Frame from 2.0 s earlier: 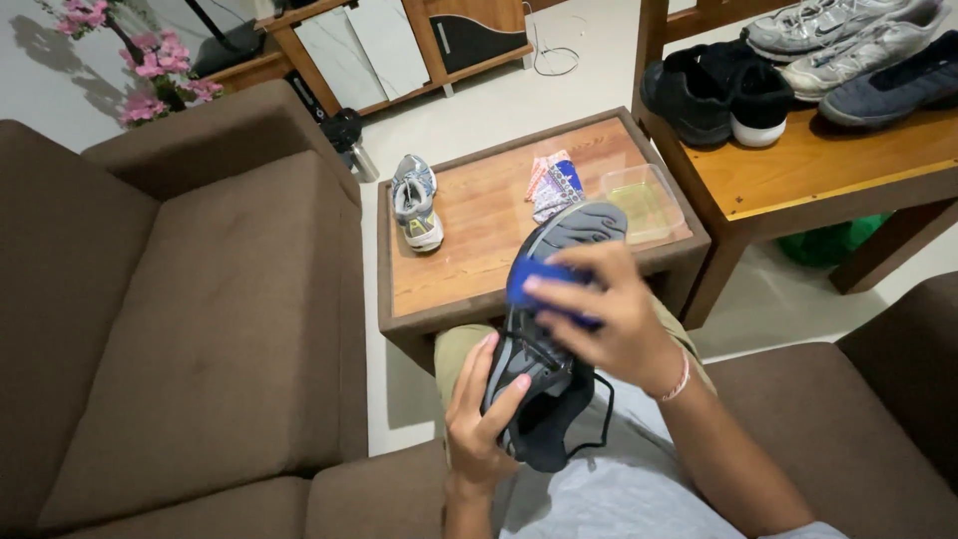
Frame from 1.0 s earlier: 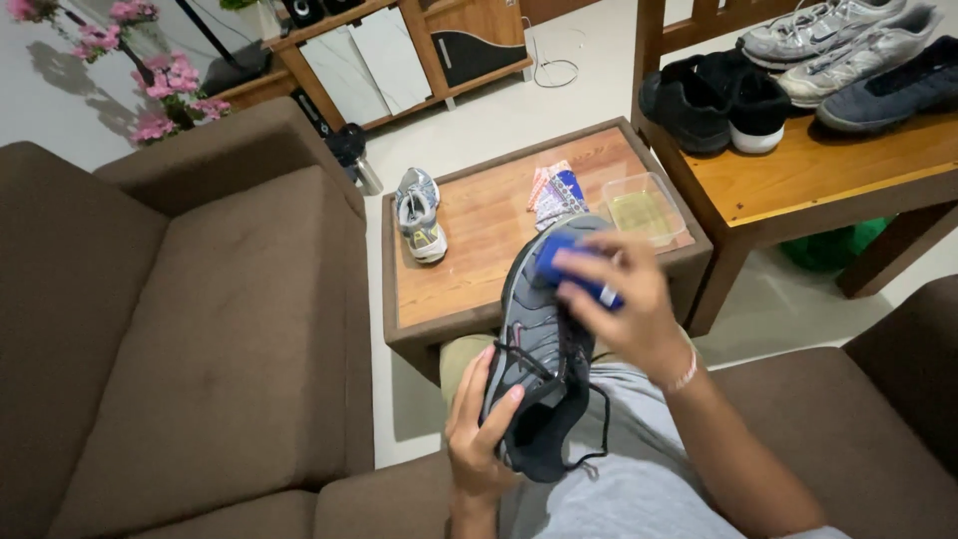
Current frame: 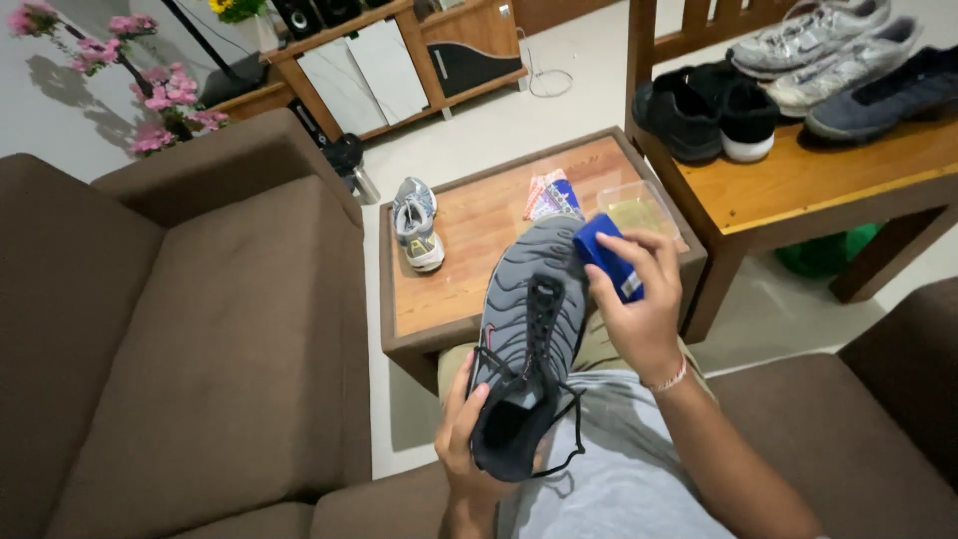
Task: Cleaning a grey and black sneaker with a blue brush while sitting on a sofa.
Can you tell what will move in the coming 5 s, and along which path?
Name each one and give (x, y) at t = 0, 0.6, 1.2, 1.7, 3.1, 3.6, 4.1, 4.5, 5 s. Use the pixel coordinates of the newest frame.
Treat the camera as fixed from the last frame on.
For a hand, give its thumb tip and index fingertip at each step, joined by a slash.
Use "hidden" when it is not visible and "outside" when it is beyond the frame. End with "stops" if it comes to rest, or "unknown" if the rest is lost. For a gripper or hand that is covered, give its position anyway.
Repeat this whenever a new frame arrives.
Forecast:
grey and black sneaker: (530, 344) (539, 339) (530, 339) (531, 338) (517, 316) (508, 319) stops
blue brush: (609, 258) (599, 315) (572, 315) (577, 286) (552, 373) (569, 318) (559, 345) (588, 265) (584, 284)
left hand: (539, 428)/(486, 389) (550, 432)/(494, 379) (546, 434)/(486, 380) (548, 428)/(489, 378) (509, 418)/(463, 359) (485, 407)/(459, 358) (482, 405)/(467, 347) (484, 403)/(464, 348) (470, 395)/(453, 350)
right hand: (592, 265)/(603, 236) (584, 333)/(596, 301) (558, 338)/(563, 306) (560, 306)/(565, 273) (545, 400)/(555, 359) (558, 333)/(561, 302) (552, 367)/(551, 340) (576, 279)/(589, 247) (569, 293)/(575, 267)

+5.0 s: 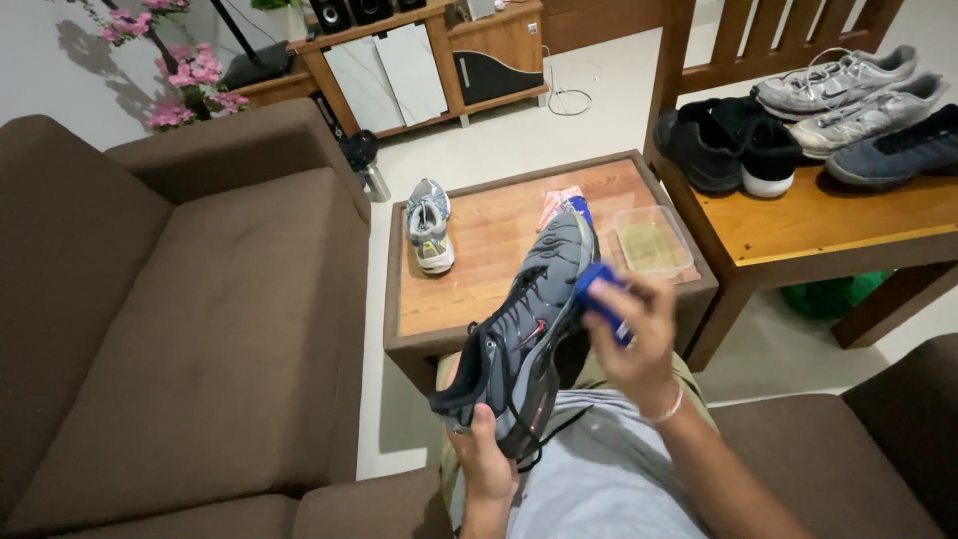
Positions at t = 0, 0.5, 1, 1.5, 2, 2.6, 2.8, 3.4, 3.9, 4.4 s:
grey and black sneaker: (524, 329) (516, 336) (538, 347) (547, 356) (546, 363) (539, 345) (536, 338) (531, 308) (550, 283) (559, 287)
blue brush: (605, 301) (604, 291) (640, 251) (577, 287) (529, 314) (623, 240) (654, 220) (645, 228) (640, 219) (583, 233)
left hand: (480, 401)/(464, 355) (476, 413)/(476, 362) (543, 444)/(484, 384) (531, 420)/(550, 406) (536, 410)/(554, 402) (517, 409)/(540, 391) (512, 396)/(531, 374) (543, 355)/(516, 317) (563, 334)/(529, 295) (539, 312)/(563, 297)
right hand: (588, 309)/(598, 283) (587, 304)/(599, 274) (626, 261)/(636, 230) (570, 305)/(560, 277) (524, 342)/(506, 320) (611, 248)/(618, 220) (648, 224)/(657, 200) (639, 234)/(648, 214) (634, 226)/(640, 201) (575, 244)/(570, 223)

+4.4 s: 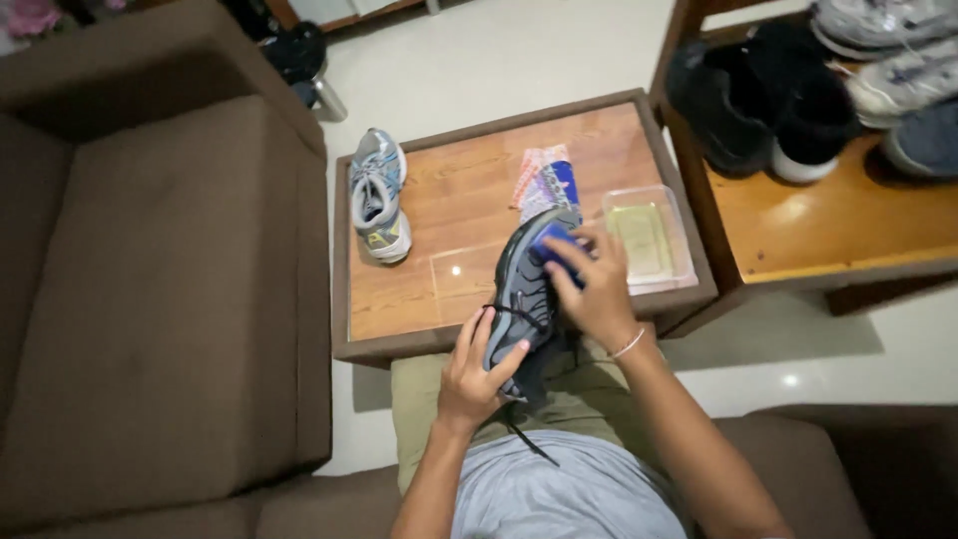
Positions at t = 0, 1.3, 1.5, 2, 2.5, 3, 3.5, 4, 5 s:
grey and black sneaker: (530, 302) (496, 284) (495, 283) (496, 272) (498, 274) (498, 274) (498, 274) (503, 280) (509, 286)
blue brush: (560, 252) (519, 275) (614, 228) (645, 225) (561, 228) (531, 234) (524, 241) (527, 212) (525, 206)
left hand: (501, 354)/(529, 342) (498, 338)/(459, 296) (495, 337)/(447, 300) (498, 325)/(448, 291) unknown
right hand: (549, 263)/(543, 241) (514, 291)/(506, 266) (601, 240)/(603, 216) (634, 237)/(646, 210) (561, 237)/(561, 203) (524, 243)/(520, 219) (521, 252)/(515, 227) (520, 225)/(513, 203) (518, 220)/(512, 200)

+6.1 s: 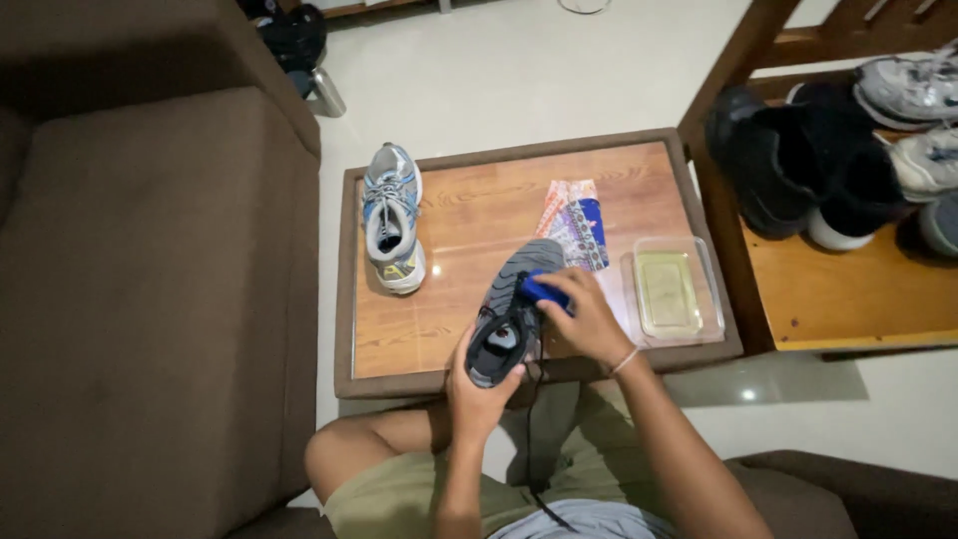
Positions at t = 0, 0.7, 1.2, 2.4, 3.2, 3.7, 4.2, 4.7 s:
grey and black sneaker: (512, 311) (520, 311) (516, 307) (541, 361) (525, 329) (508, 299) stops
blue brush: (546, 292) (669, 275) (547, 296) (623, 329) (588, 289) (559, 270) (532, 274) (539, 264)
left hand: (520, 370)/(470, 326) (523, 366)/(473, 321) (522, 364)/(470, 323) (524, 414)/(485, 364) (513, 375)/(481, 346) (519, 346)/(475, 320) (531, 348)/(482, 311) (530, 348)/(479, 303)
right hand: (546, 299)/(539, 277) (662, 283)/(675, 258) (539, 308)/(540, 281) (604, 341)/(614, 313) (574, 303)/(577, 277) (548, 282)/(551, 254) (525, 279)/(528, 256) (536, 269)/(537, 248)

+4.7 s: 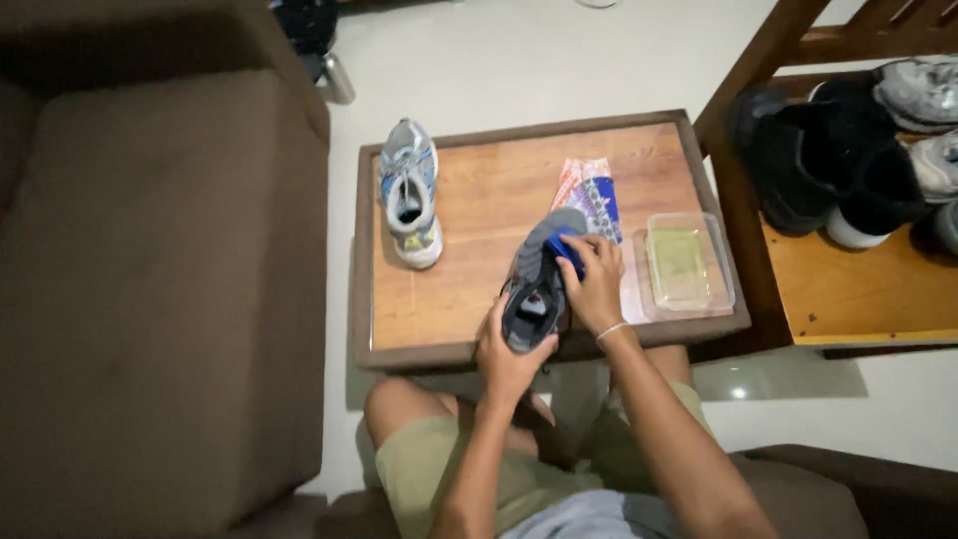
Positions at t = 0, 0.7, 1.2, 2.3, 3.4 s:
grey and black sneaker: (540, 280) (531, 270) (533, 260) (544, 313) (525, 277)
blue brush: (564, 252) (550, 235) (558, 229) (585, 316) (624, 261)
left hand: (555, 335)/(504, 287) (546, 328)/(501, 286) (542, 320)/(497, 276) (523, 354)/(505, 331) (529, 330)/(492, 291)
right hand: (561, 256)/(564, 236) (548, 241)/(537, 219) (551, 244)/(545, 220) (577, 334)/(567, 304) (624, 271)/(630, 239)

